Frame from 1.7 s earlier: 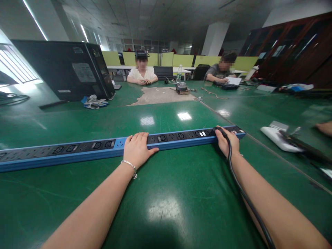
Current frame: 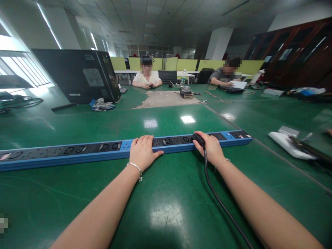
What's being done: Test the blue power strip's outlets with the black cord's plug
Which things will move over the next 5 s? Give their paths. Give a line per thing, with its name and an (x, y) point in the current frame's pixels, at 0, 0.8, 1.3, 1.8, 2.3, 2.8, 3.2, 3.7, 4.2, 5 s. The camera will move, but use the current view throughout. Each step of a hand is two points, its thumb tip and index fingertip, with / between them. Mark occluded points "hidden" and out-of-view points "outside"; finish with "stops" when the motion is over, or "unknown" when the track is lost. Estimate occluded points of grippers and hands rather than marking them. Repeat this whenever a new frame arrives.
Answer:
black power cord with plug: (197, 138) (156, 139) (159, 144) (160, 144) (159, 144) (159, 143) (126, 129) (122, 140) (125, 145) (99, 133)
left hand: (162, 151)/(155, 136) (155, 144)/(154, 133) (158, 148)/(163, 137) (156, 143)/(163, 137) (159, 144)/(162, 137) (158, 142)/(161, 136) (132, 132)/(131, 124) (125, 142)/(126, 135) (128, 147)/(130, 140) (103, 136)/(100, 128)
right hand: (194, 141)/(194, 134) (156, 141)/(155, 135) (160, 147)/(157, 137) (164, 150)/(159, 140) (165, 149)/(160, 140) (164, 150)/(161, 137) (165, 151)/(159, 138) stops

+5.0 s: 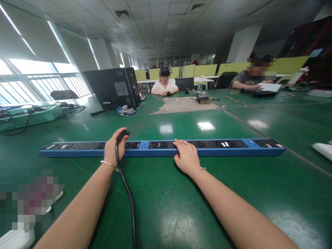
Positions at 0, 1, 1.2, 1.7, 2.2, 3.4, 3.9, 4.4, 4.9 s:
black power cord with plug: (124, 133) (116, 144) (116, 144) (115, 144) (99, 135) (142, 145) (142, 144) (165, 140) (172, 143)
left hand: (127, 136)/(125, 129) (118, 146)/(119, 139) (118, 146)/(119, 140) (118, 146)/(119, 140) (107, 140)/(106, 133) (145, 146)/(147, 140) (143, 145)/(145, 139) (166, 143)/(168, 136) (173, 143)/(174, 139)

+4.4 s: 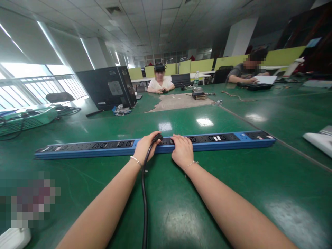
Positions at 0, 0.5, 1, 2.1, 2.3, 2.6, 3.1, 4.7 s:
black power cord with plug: (158, 138) (165, 140) (164, 145) (165, 141) (171, 131) (207, 129) (204, 135) (237, 132)
left hand: (158, 140)/(161, 134) (166, 140)/(167, 135) (166, 149)/(165, 136) (163, 147)/(162, 135) (167, 147)/(162, 135) (170, 150)/(164, 137) stops
right hand: (176, 147)/(170, 139) (175, 147)/(170, 139) (169, 150)/(161, 137) (165, 141)/(163, 136) (170, 134)/(171, 128) (205, 131)/(203, 126) (202, 138)/(200, 132) (238, 132)/(233, 130)

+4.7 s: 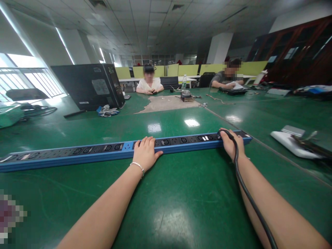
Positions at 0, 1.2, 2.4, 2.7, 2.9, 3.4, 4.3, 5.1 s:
black power cord with plug: (222, 131) hidden (233, 130) (222, 133) (220, 132) (219, 133) (230, 130) (193, 136)

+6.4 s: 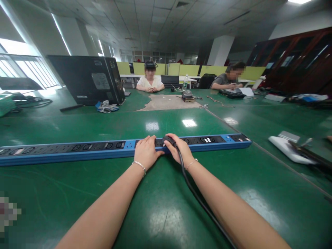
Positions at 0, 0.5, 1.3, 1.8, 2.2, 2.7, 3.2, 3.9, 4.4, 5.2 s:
black power cord with plug: (168, 140) (157, 140) (160, 139) (158, 140) (160, 144) (161, 144) (160, 144) (161, 134) (122, 140) (128, 144)
left hand: (162, 151)/(155, 137) (155, 143)/(157, 134) (162, 148)/(156, 135) (156, 144)/(156, 132) (160, 146)/(163, 136) (159, 144)/(163, 137) (161, 144)/(163, 138) (161, 136)/(161, 129) (125, 142)/(125, 135) (132, 146)/(133, 138)
right hand: (166, 141)/(166, 136) (155, 140)/(157, 136) (161, 137)/(162, 134) (157, 139)/(158, 137) (161, 152)/(161, 138) (165, 153)/(162, 140) stops

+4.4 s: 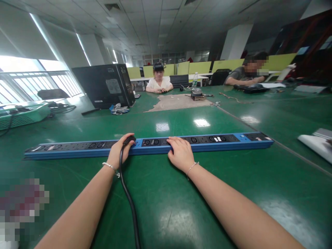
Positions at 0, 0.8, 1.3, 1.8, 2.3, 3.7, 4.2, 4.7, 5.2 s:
black power cord with plug: (130, 139) (136, 143) (124, 133) (103, 140) (107, 143) (91, 134) (132, 139) (136, 142) (136, 142)
left hand: (133, 141)/(133, 135) (140, 145)/(140, 138) (128, 136)/(125, 129) (106, 141)/(107, 137) (110, 144)/(112, 139) (97, 137)/(96, 130) (134, 142)/(135, 135) (138, 144)/(140, 138) (138, 145)/(140, 138)

